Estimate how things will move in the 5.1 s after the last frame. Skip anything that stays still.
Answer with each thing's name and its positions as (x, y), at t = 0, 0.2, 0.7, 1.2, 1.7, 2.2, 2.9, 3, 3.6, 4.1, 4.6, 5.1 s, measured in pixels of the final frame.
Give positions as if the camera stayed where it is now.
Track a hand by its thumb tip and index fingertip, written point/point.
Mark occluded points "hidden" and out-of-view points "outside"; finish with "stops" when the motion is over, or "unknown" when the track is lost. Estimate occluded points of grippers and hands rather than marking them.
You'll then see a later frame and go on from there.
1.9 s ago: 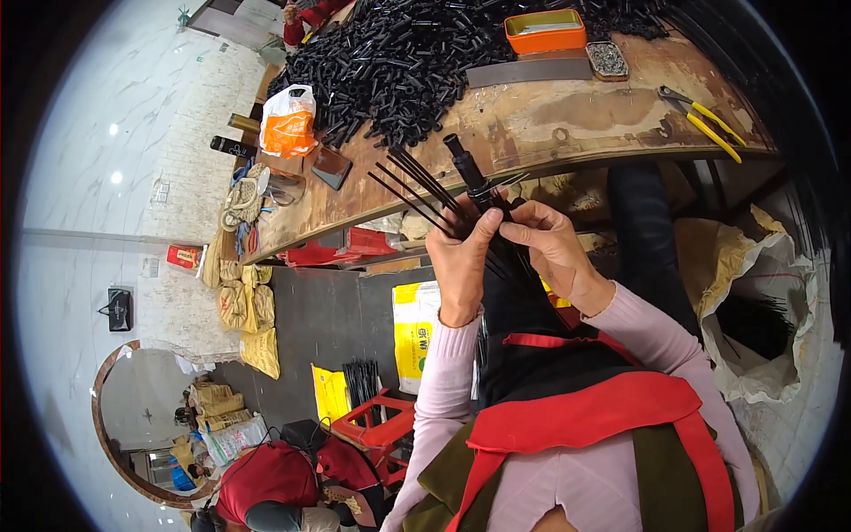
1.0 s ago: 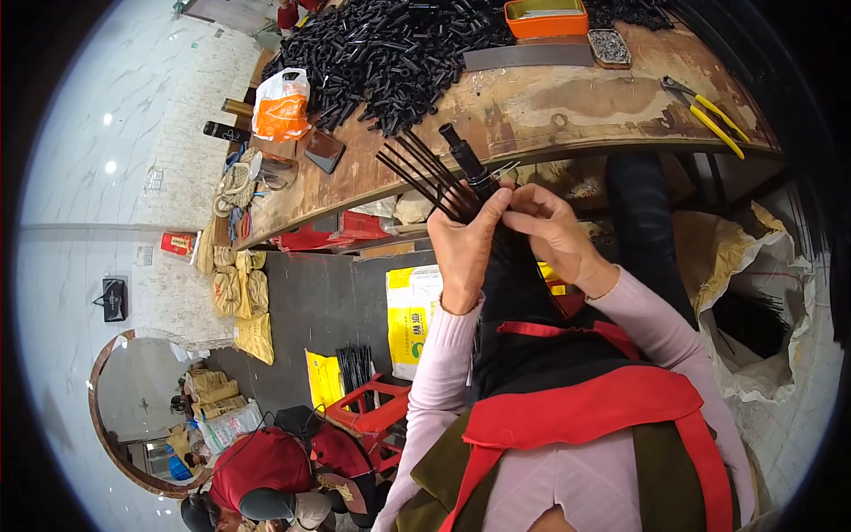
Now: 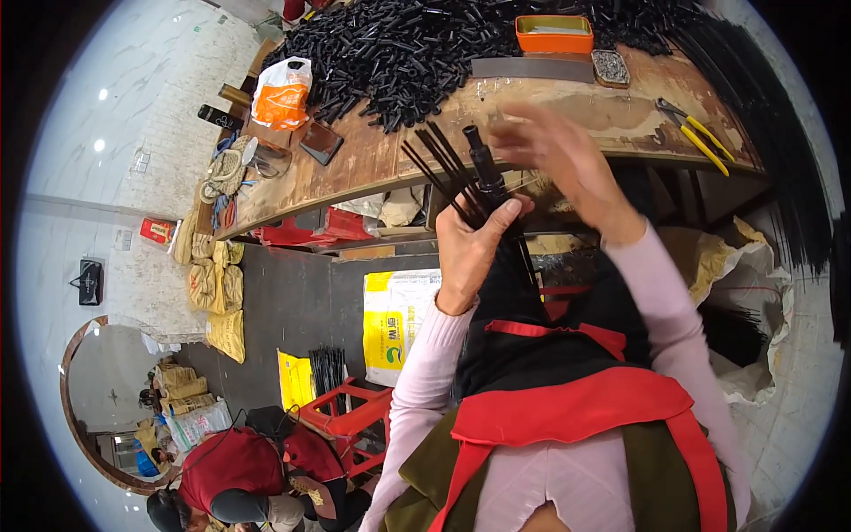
black umbrella rib assembly: (492, 196) (481, 196) (485, 192) (486, 199) (476, 211) (475, 212) (538, 197) (535, 201) (532, 210) (518, 206) (507, 209) (526, 221)
yellow-handled pliers: (693, 129) (693, 129) (693, 129) (693, 129) (693, 129) (693, 129) (685, 171) (646, 197) (618, 239) (598, 232) (580, 220) (605, 234)
left hand: (521, 204)/(515, 192) (509, 202)/(504, 191) (506, 201)/(501, 190) (510, 206)/(506, 194) (499, 217)/(497, 210) (504, 210)/(513, 213) (561, 209)/(563, 196) (562, 209)/(565, 203) (557, 215)/(566, 195) (538, 217)/(552, 188) (528, 220)/(543, 192) (553, 229)/(565, 200)
right hand: (540, 140)/(514, 127) (533, 217)/(525, 210) (512, 215)/(508, 205) (509, 216)/(510, 206) (502, 230)/(482, 221) (515, 245)/(501, 243) (680, 167)/(664, 175) (647, 210)/(633, 202) (628, 252)/(599, 206) (617, 241)/(584, 193) (600, 231)/(571, 186) (612, 263)/(586, 216)

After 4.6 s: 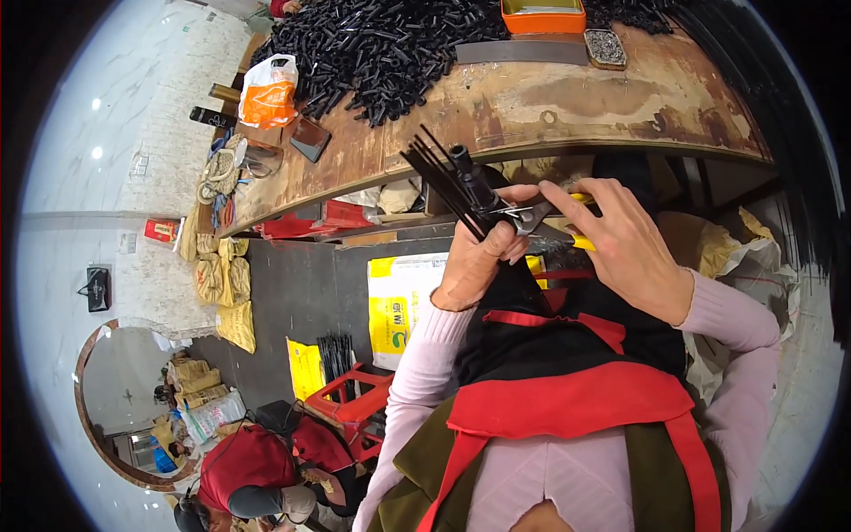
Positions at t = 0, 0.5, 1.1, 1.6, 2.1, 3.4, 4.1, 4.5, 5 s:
black umbrella rib assembly: (487, 211) (507, 223) (513, 210) (510, 207) (509, 206) (512, 204) (513, 199) (517, 204) (511, 195)
yellow-handled pliers: (565, 219) (589, 237) (590, 244) (587, 225) (585, 209) (590, 211) (597, 192) (605, 208) (589, 194)
left hand: (506, 225)/(528, 189) (533, 234)/(551, 197) (533, 222)/(559, 194) (531, 216)/(555, 185) (527, 212)/(553, 193) (533, 211)/(536, 226) (537, 203)/(533, 210) (539, 213)/(537, 217) (536, 201)/(531, 204)
right hand: (589, 229)/(555, 184) (600, 265)/(572, 215) (607, 274)/(602, 236) (607, 252)/(606, 211) (607, 243)/(606, 203) (589, 226)/(627, 235) (625, 204)/(577, 153) (626, 251)/(589, 190) (623, 213)/(591, 157)

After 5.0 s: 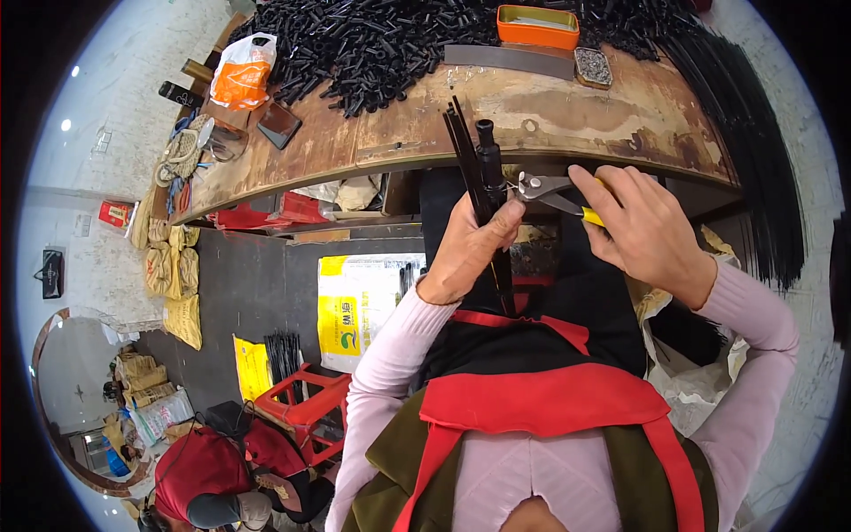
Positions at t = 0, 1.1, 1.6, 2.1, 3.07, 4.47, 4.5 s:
black umbrella rib assembly: (493, 197) (492, 208) (491, 207) (502, 218) (442, 191) (492, 214) (493, 216)
yellow-handled pliers: (578, 202) (573, 245) (572, 252) (580, 255) (515, 188) (574, 236) (574, 242)
left hand: (520, 204)/(512, 207) (511, 218)/(513, 220) (513, 214)/(523, 181) (526, 234)/(538, 195) (411, 164)/(470, 157) (531, 226)/(534, 203) (531, 229)/(536, 207)
right hand: (602, 223)/(581, 167) (583, 290)/(576, 247) (576, 300)/(560, 259) (586, 301)/(572, 254) (522, 185)/(534, 201) (582, 269)/(587, 245) (580, 274)/(587, 266)

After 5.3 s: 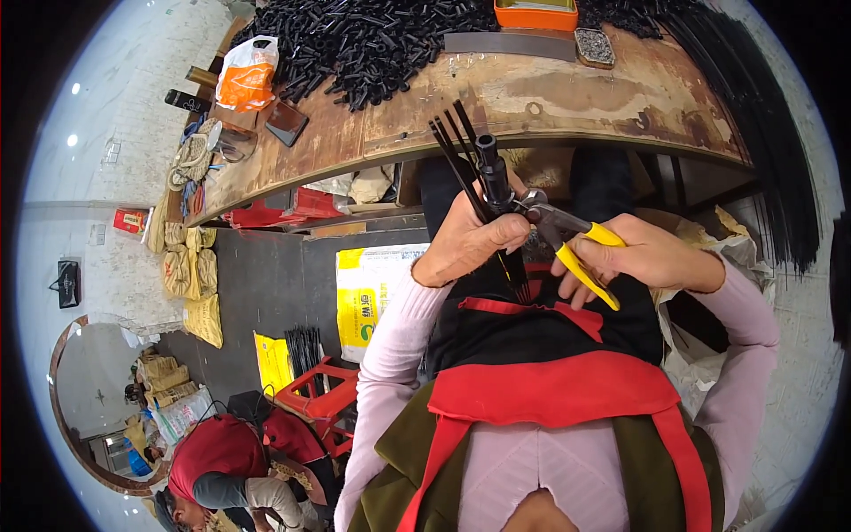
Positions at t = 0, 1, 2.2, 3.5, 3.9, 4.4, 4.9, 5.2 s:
black umbrella rib assembly: (500, 207) (496, 135) (491, 197) (488, 203) (485, 203) (492, 198) (500, 204) (495, 207)
yellow-handled pliers: (576, 242) (596, 51) (558, 152) (548, 159) (550, 167) (577, 222) (579, 224) (577, 233)
left hand: (524, 222)/(525, 204) (503, 132)/(530, 134) (464, 177)/(518, 147) (467, 179)/(519, 156) (461, 177)/(513, 149) (461, 168)/(523, 177) (477, 176)/(533, 189) (471, 179)/(535, 187)
right hand: (577, 241)/(565, 274) (614, 58)/(608, 47) (525, 172)/(518, 173) (513, 182)/(500, 177) (506, 180)/(507, 173) (575, 235)/(575, 227) (583, 236)/(565, 216) (574, 242)/(561, 265)

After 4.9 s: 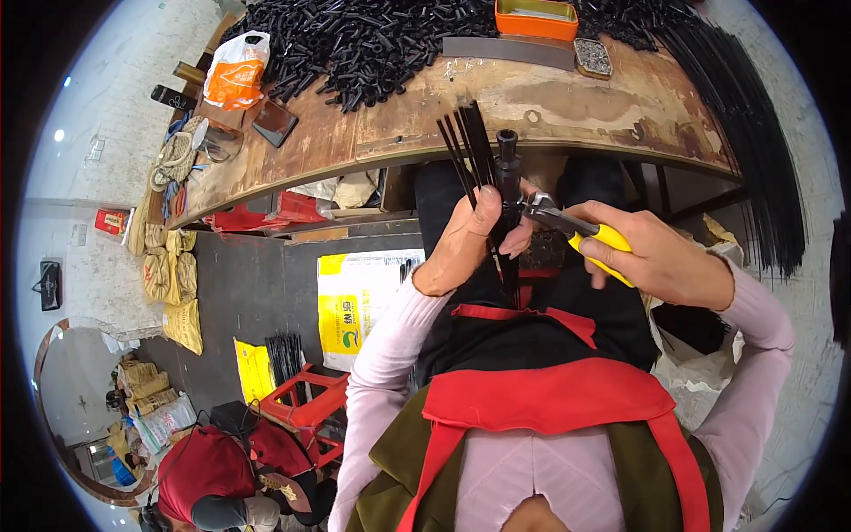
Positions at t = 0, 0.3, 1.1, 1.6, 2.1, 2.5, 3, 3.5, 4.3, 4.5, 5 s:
black umbrella rib assembly: (505, 213) (501, 216) (460, 180) (429, 198) (627, 232) (557, 239) (546, 248) (551, 238) (549, 192) (544, 198) (573, 220)
yellow-handled pliers: (586, 234) (585, 243) (566, 160) (603, 109) stops
left hand: (484, 184)/(537, 198) (480, 187)/(538, 196) (425, 137)/(468, 149) (275, 183)/(306, 143) (507, 234)/(535, 250) (548, 211)/(560, 197) (546, 217)/(535, 207) (549, 213)/(548, 202) (554, 184)/(541, 178) (551, 186)/(545, 175) (601, 194)/(603, 162)
right hand: (587, 245)/(568, 226) (579, 252)/(563, 274) (567, 176)/(563, 149) (572, 301)/(548, 240) (659, 243)/(675, 221) (570, 226)/(572, 214) (560, 228)/(571, 212) (570, 217)/(578, 201) (642, 54)/(639, 38) (635, 57)/(632, 39) (615, 141)/(602, 132)

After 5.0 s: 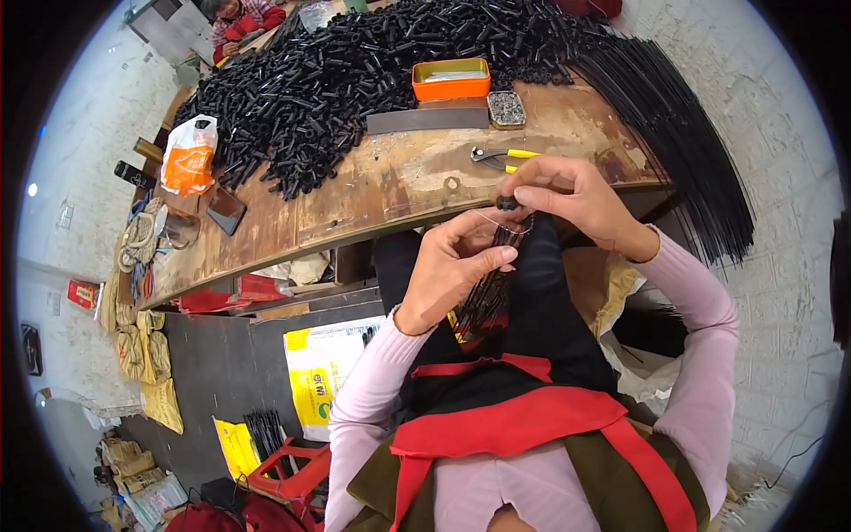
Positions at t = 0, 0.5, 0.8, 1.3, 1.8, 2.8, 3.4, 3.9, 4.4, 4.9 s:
black umbrella rib assembly: (492, 282) (489, 301) (486, 305) (484, 306) (494, 303) (484, 319) (478, 309) (433, 280) (425, 293) (422, 284)
small round black plastic cap: (507, 202) (513, 230) (513, 235) (506, 238) (521, 249) (516, 267) (485, 248) (399, 218) (386, 230) (382, 224)
left hand: (514, 253)/(515, 220) (508, 269)/(510, 244) (507, 268)/(510, 248) (505, 267)/(505, 251) (505, 265)/(507, 245) (504, 277)/(509, 268) (486, 269)/(464, 253) (415, 242)/(398, 206) (397, 238)/(391, 215) (399, 230)/(384, 194)
right hand: (520, 200)/(508, 193) (521, 224)/(513, 219) (524, 232)/(520, 226) (522, 241)/(519, 229) (537, 260)/(542, 239) (530, 281)/(527, 261) (493, 251)/(486, 190) (439, 274)/(435, 269) (427, 274)/(425, 268) (432, 282)/(445, 271)

